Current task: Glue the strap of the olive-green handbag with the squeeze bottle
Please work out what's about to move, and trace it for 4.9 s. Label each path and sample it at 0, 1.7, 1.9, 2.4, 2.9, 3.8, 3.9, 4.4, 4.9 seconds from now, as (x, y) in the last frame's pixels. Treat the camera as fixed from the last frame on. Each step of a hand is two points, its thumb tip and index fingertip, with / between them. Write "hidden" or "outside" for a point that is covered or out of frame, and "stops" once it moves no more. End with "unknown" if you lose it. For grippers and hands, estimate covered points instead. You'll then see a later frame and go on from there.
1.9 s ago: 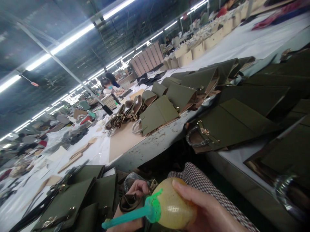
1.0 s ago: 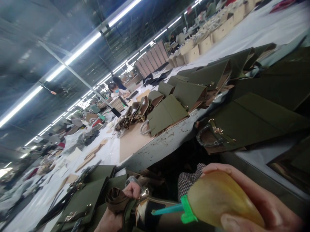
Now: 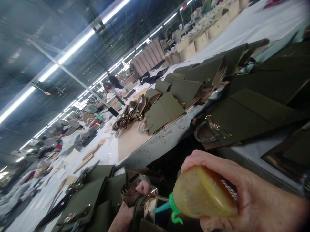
yellow squeeze bottle with green nozzle: (200, 195) hidden hidden hidden (216, 183) (200, 183) (201, 184) (210, 191) (219, 199)
olive-green handbag with plastic-wrapped handles: (148, 220) (157, 218) (156, 218) (167, 216) (173, 220) (177, 226) (177, 226) (179, 231) outside
left hand: (150, 207)/(143, 197) (150, 205)/(145, 198) (150, 207)/(147, 196) (148, 197)/(146, 192) (171, 193)/(172, 182) (173, 189)/(175, 179) (173, 189)/(174, 180) (173, 191)/(175, 182) (175, 192)/(176, 184)

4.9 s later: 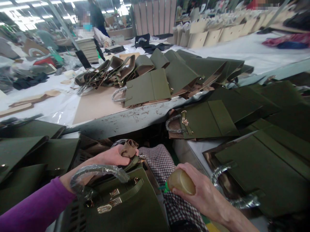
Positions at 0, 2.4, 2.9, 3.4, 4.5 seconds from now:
yellow squeeze bottle with green nozzle: (180, 182) (207, 139) (206, 140) (203, 136) (203, 136)
olive-green handbag with plastic-wrapped handles: (124, 201) hidden hidden (130, 175) (133, 177)
right hand: (174, 186)/(174, 170) (204, 140)/(208, 138) (204, 143)/(212, 138) (149, 166)/(153, 169) (154, 166)/(153, 168)

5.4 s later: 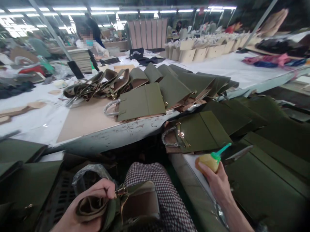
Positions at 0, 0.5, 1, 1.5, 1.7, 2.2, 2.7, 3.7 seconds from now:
yellow squeeze bottle with green nozzle: (208, 162) (193, 190) (176, 180) (172, 177) (170, 177) (171, 180) (181, 190) (180, 198)
olive-green handbag with plastic-wrapped handles: (127, 208) (120, 207) (120, 207) (119, 208) (119, 208) (122, 210) (127, 218) (126, 222)
left hand: (112, 195)/(111, 199) (120, 187)/(121, 178) (123, 186)/(125, 177) (123, 186)/(125, 177) (123, 186)/(125, 177) (121, 198)/(127, 191) outside outside
right hand: (200, 161)/(203, 158) (194, 191)/(193, 179) (176, 182)/(178, 167) (170, 179)/(172, 166) (168, 180)/(170, 168) (169, 184)/(170, 171) (182, 188)/(183, 180) (177, 198)/(180, 185)

